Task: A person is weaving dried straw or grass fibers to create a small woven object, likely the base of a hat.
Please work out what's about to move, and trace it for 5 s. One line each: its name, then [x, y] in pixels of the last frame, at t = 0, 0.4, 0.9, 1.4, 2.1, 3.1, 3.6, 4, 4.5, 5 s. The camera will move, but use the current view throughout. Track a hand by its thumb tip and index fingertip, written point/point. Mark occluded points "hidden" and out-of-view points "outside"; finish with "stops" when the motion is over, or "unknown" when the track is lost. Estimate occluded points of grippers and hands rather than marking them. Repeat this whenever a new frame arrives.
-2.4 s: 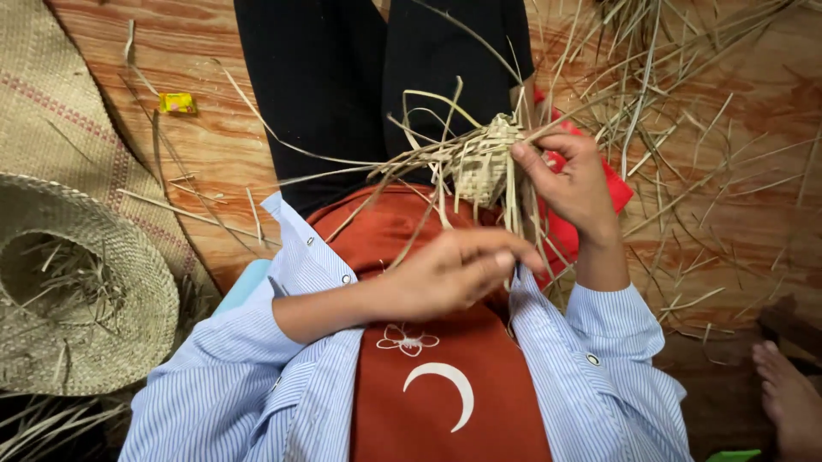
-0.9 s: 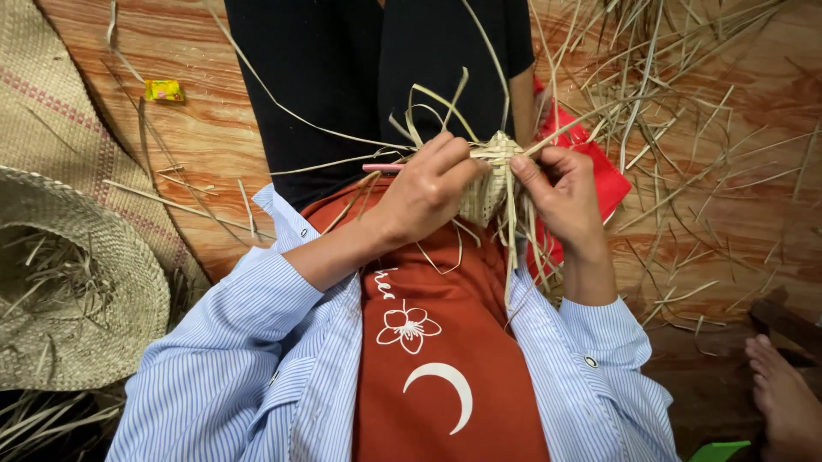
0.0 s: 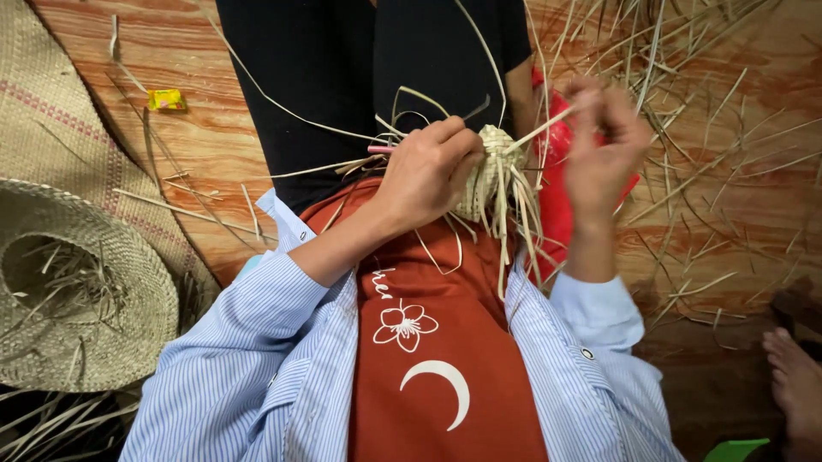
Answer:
small woven straw piece with loose strands: [489, 169] [491, 172] [494, 169] [496, 174] [493, 176] [495, 180] [494, 181] [495, 179] [489, 184] [475, 196]
thin pink weaving tool: [381, 150] [382, 154] [381, 165] [394, 192] [393, 189] [392, 193] [390, 189] [391, 190] [388, 181] hidden
left hand: [473, 155]/[472, 155] [475, 156]/[471, 154] [479, 159]/[476, 160] [474, 166]/[479, 165] [474, 169]/[480, 174] [468, 179]/[476, 176] [470, 177]/[475, 178] [466, 175]/[478, 176] [457, 173]/[468, 163] [484, 140]/[478, 156]
right hand: [586, 89]/[569, 94] [636, 60]/[629, 41] [531, 170]/[535, 170] [521, 170]/[525, 167] [520, 176]/[525, 169] [520, 176]/[526, 175] [519, 180]/[526, 181] [518, 175]/[519, 175] [501, 163]/[507, 157] [480, 167]/[486, 158]

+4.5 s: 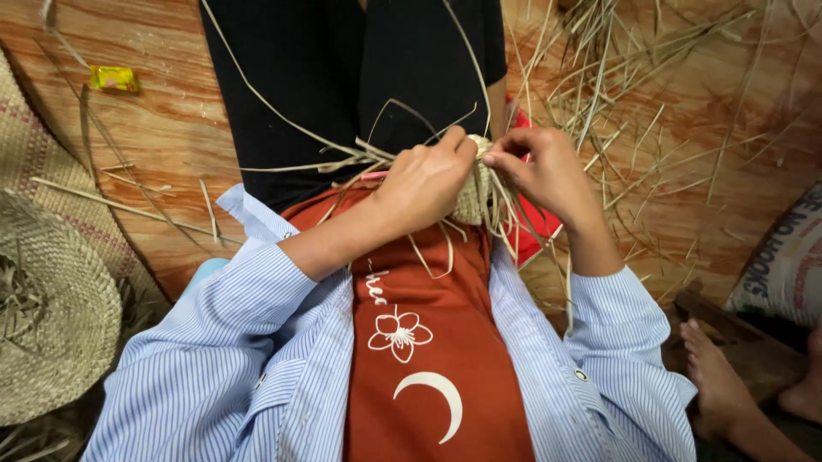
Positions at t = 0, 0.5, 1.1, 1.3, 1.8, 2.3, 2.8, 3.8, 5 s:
small woven straw piece with loose strands: [477, 182] [462, 193] [458, 201] [460, 201] [468, 194] [490, 148] [534, 73] [526, 54] [524, 52]
left hand: [446, 170]/[456, 160] [473, 139]/[464, 154] [481, 153]/[467, 167] [484, 153]/[471, 168] [486, 150]/[472, 171] [487, 113]/[494, 116] [503, 71]/[518, 69] [497, 89]/[504, 45] [486, 50]/[504, 11]
right hand: [490, 162]/[494, 157] [471, 165]/[477, 156] [487, 176]/[487, 173] [490, 177]/[487, 172] [495, 169]/[498, 170] [506, 152]/[509, 148] [500, 122]/[508, 118] [516, 111]/[515, 101] [482, 154]/[470, 148]

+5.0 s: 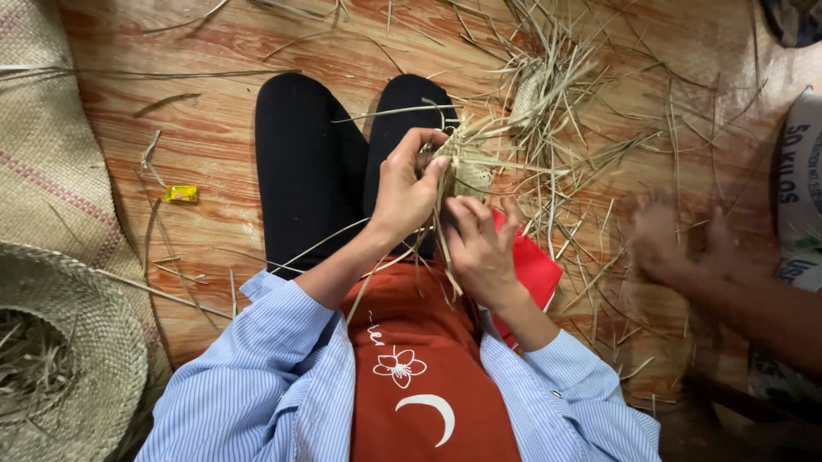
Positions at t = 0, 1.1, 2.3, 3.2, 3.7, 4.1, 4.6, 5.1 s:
small woven straw piece with loose strands: [466, 160] [473, 161] [477, 156] [479, 144] [473, 141] [468, 144] [460, 143] [459, 147]
left hand: [443, 161]/[449, 140] [463, 178]/[461, 160] [470, 175]/[475, 150] [448, 156]/[450, 147] [436, 149]/[448, 144] [434, 151]/[444, 155] [419, 139]/[436, 138] [416, 139]/[433, 142]
right hand: [452, 224]/[444, 222] [474, 186]/[478, 190] [479, 163]/[489, 149] [462, 187]/[479, 187] [468, 183]/[477, 190] [459, 186]/[463, 183] [465, 203]/[466, 203] [466, 219]/[467, 220]

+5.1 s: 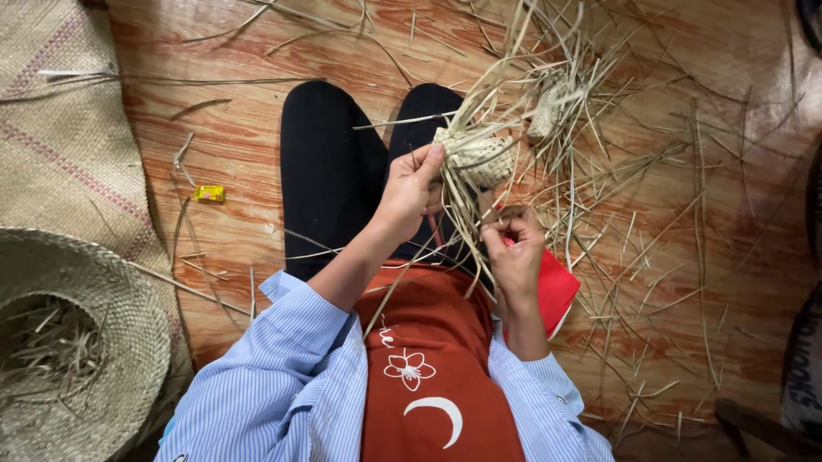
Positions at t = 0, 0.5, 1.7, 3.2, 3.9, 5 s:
small woven straw piece with loose strands: [479, 157] [478, 176] [466, 247] [459, 268] [465, 274] [457, 259]
thin pink weaving tool: [435, 231] hidden [371, 259] [381, 228] [332, 187] hidden
left hand: [437, 148]/[454, 151] [457, 172]/[455, 176] [444, 262]/[441, 233] [475, 261]/[456, 238] [327, 173]/[345, 167] [301, 182]/[332, 206]
right hand: [484, 227]/[485, 229] [548, 215]/[564, 210] [481, 237]/[481, 240] [476, 244]/[473, 263] [471, 241]/[494, 270] [465, 225]/[479, 248]

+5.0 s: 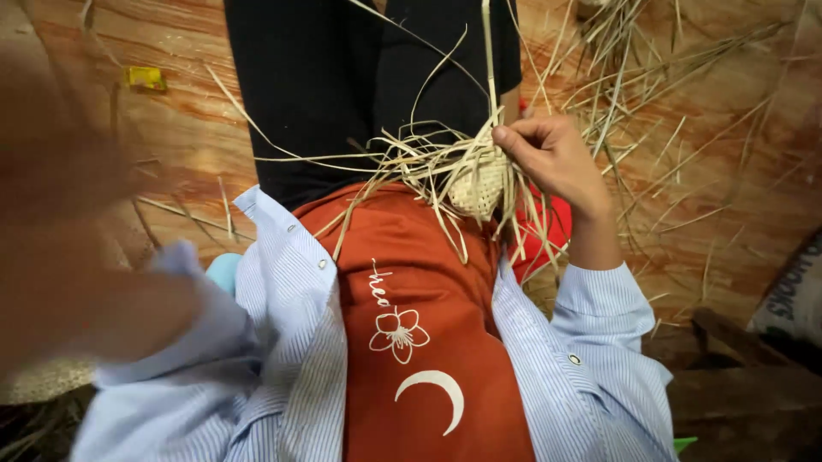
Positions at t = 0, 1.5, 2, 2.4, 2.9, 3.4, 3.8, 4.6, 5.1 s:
small woven straw piece with loose strands: [478, 177] [492, 200] [492, 202] [488, 202] [486, 187] [479, 173] [489, 176] [491, 178] [484, 174]
thin pink weaving tool: hidden [370, 215] [375, 211] [371, 207] hidden hidden hidden hidden [390, 197]
left hand: [230, 78]/[296, 122] [461, 208]/[482, 184] [476, 190]/[479, 185] [471, 193]/[476, 184] [477, 184]/[480, 185] [470, 167]/[472, 164] [470, 172]/[477, 168] [469, 179]/[484, 172] [476, 176]/[479, 169]
right hand: [495, 129]/[510, 163] [493, 161]/[504, 188] [486, 164]/[501, 192] [484, 159]/[495, 186] [541, 122]/[496, 162] [504, 171]/[509, 154] [593, 137]/[589, 139] [633, 147]/[616, 137] [513, 175]/[517, 171]

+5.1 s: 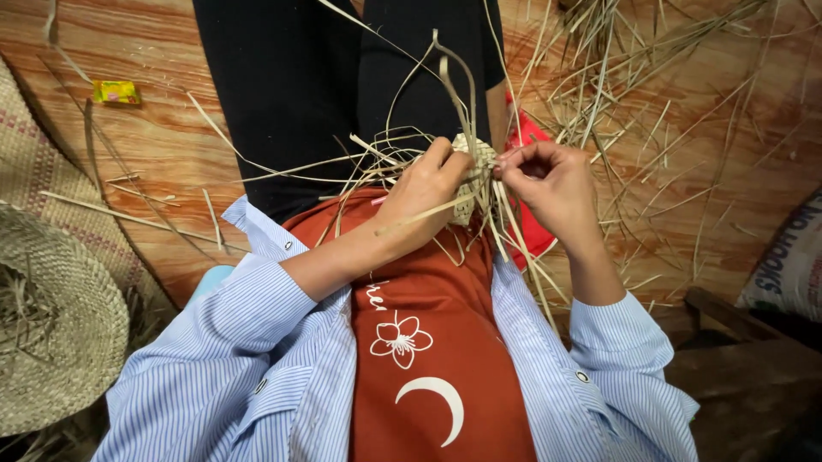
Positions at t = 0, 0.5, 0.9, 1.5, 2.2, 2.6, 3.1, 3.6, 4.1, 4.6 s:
small woven straw piece with loose strands: [471, 173] [468, 182] [464, 184] [463, 185] [465, 185] [465, 185] [463, 185] [462, 189] [448, 190] [445, 201]
thin pink weaving tool: [380, 200] [371, 205] hidden hidden [369, 201] [368, 204] [368, 205] [368, 205] [333, 160] hidden
left hand: [463, 176]/[466, 169] [450, 186]/[466, 176] [452, 178]/[460, 176] [448, 175]/[456, 177] [445, 184]/[460, 175] [440, 188]/[460, 178] [431, 190]/[459, 179] [435, 190]/[457, 184] [434, 164]/[426, 156] [470, 168]/[435, 162]
right hand: [500, 172]/[504, 169] [501, 181]/[504, 177] [497, 183]/[499, 179] [495, 182]/[501, 179] [492, 181]/[497, 178] [491, 177]/[492, 166] [491, 183]/[486, 173] [488, 185]/[482, 178] [474, 177]/[478, 169] [469, 178]/[485, 177]

